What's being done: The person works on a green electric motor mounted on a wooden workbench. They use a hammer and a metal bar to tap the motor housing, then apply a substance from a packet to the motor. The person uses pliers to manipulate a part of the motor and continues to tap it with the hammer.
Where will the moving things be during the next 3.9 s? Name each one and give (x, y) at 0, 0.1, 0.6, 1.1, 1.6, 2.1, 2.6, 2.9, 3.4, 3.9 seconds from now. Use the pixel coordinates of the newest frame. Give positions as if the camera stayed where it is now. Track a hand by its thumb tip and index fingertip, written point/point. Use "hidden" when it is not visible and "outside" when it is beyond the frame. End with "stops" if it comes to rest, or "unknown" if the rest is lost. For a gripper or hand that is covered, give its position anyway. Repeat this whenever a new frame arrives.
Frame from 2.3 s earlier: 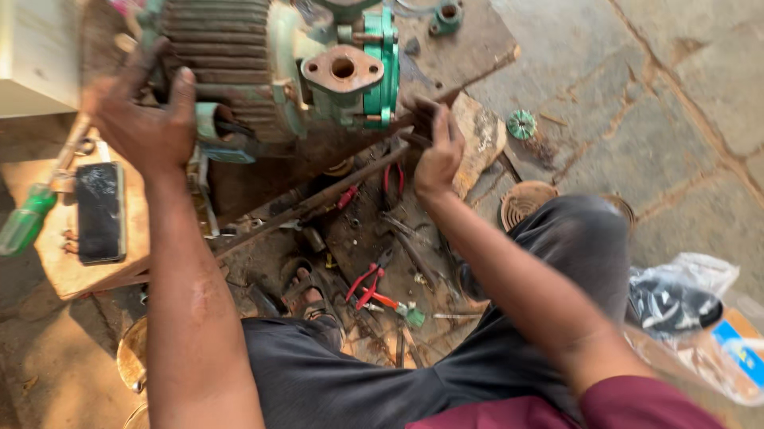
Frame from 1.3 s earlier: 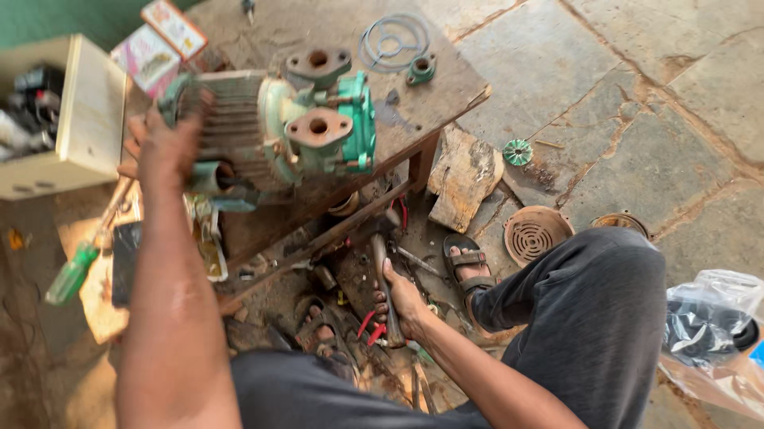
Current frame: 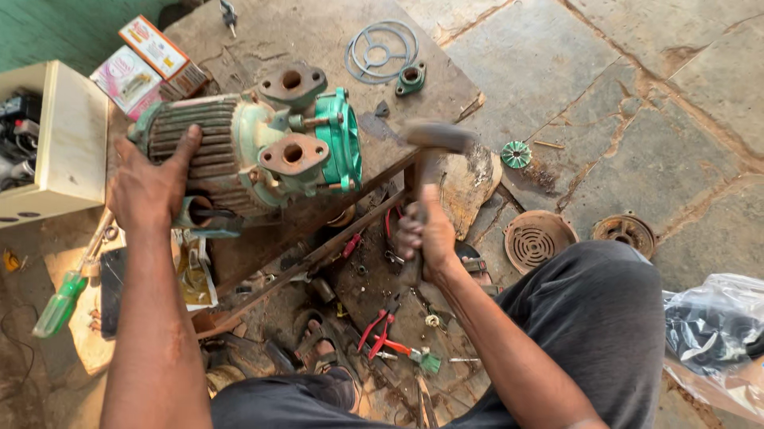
hammer with wooden handle: (426, 191) (411, 198) (391, 302) (407, 316) stops
metal ring spanner: (415, 271) (415, 271) (415, 271) (416, 275) (390, 225) (378, 214) (368, 216) (370, 219) (369, 219) (375, 214)
left hand: (198, 135)/(108, 137) (196, 133)/(109, 127) (195, 137)/(180, 136) (212, 142)/(125, 142) (197, 138)/(114, 144) stops
right hand: (431, 187)/(414, 215) (420, 199)/(407, 227) (381, 311)/(392, 324) (435, 288)/(434, 285) (398, 240)/(398, 258) (379, 217)/(374, 224) (374, 229)/(369, 225) (377, 227)/(370, 218) (382, 231)/(373, 227) (386, 227)/(376, 230)

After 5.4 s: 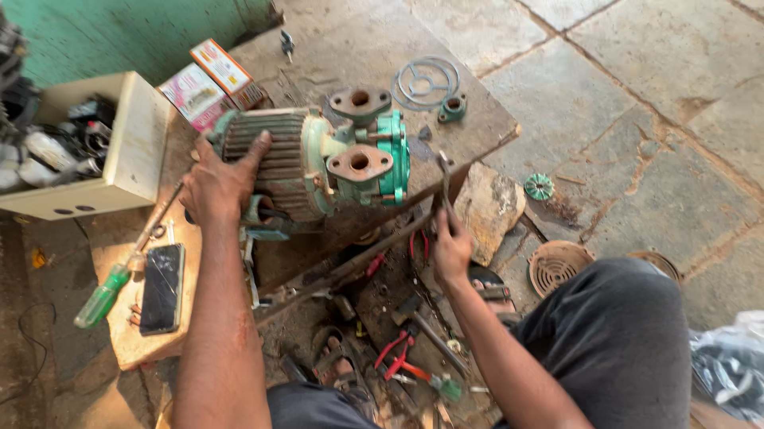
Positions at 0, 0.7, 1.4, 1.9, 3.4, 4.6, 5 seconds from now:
metal ring spanner: (446, 193) (414, 168) (415, 167) (444, 165) (412, 167) (403, 199) (407, 202)
left hand: (271, 140)/(201, 135) (271, 139)/(196, 136) (268, 137)/(196, 127) (268, 141)/(197, 134) (268, 141)/(202, 136) (246, 143)/(189, 143) (254, 141)/(196, 140)
right hand: (439, 212)/(437, 202) (412, 202)/(416, 170) (421, 213)/(424, 186) (433, 200)/(436, 187) (416, 200)/(417, 176) (410, 234)/(410, 215) (413, 232)/(413, 210)

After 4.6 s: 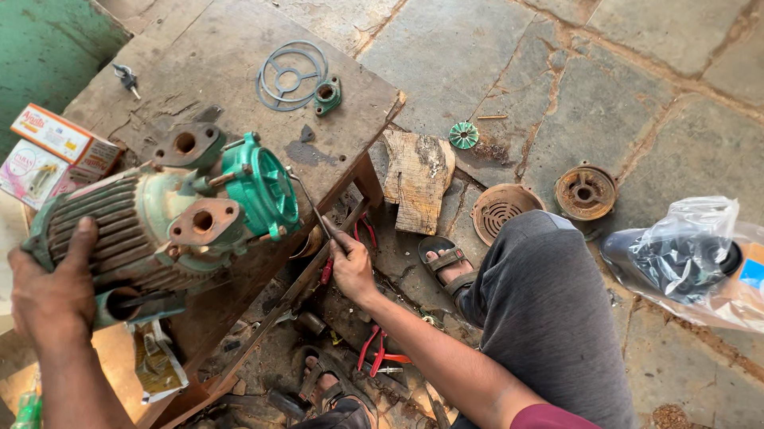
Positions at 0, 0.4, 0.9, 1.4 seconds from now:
metal ring spanner: (314, 210) (317, 213) (325, 220) (381, 233)
right hand: (334, 242)/(329, 223) (334, 241)/(327, 218) (337, 237)/(329, 215) (375, 237)/(376, 232)

